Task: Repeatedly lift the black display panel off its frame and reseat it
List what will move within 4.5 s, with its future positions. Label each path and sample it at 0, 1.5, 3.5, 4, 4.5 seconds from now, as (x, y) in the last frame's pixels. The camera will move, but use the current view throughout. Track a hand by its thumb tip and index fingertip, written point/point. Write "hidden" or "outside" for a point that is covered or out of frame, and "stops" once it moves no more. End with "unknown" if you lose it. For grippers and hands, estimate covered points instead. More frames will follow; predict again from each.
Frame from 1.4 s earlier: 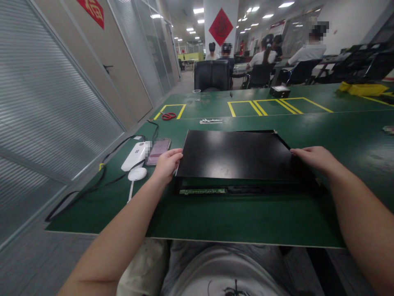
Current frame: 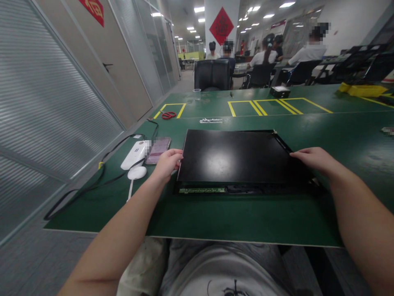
left hand: (183, 158)/(183, 154) (187, 164)/(187, 163) (201, 186)/(198, 178) (195, 186)/(195, 182) (195, 184)/(203, 188)

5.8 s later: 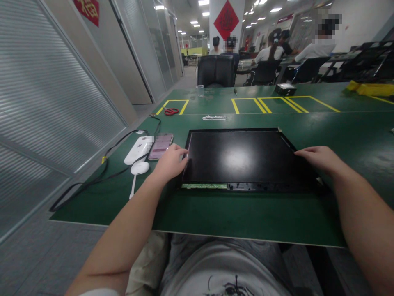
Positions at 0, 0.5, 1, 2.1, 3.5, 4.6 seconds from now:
left hand: (188, 159)/(189, 154) (184, 161)/(188, 157) (183, 161)/(189, 156) (181, 160)/(185, 160) (193, 150)/(191, 144) (192, 151)/(194, 137)

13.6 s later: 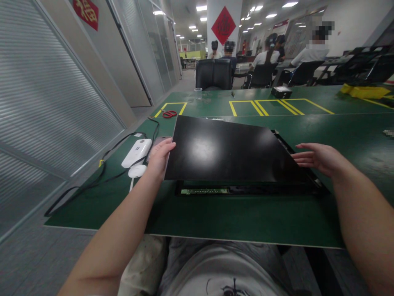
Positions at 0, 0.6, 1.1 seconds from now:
left hand: (176, 144)/(178, 140) (181, 147)/(181, 143) (186, 151)/(186, 147)

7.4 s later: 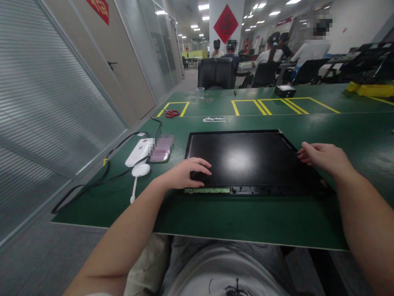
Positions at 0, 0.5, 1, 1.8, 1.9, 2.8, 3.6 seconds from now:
left hand: (203, 185)/(212, 176) (204, 184)/(211, 173) (190, 158)/(187, 151) (188, 159)/(191, 155) (190, 155)/(192, 150) (190, 150)/(186, 143) (192, 152)/(196, 144)

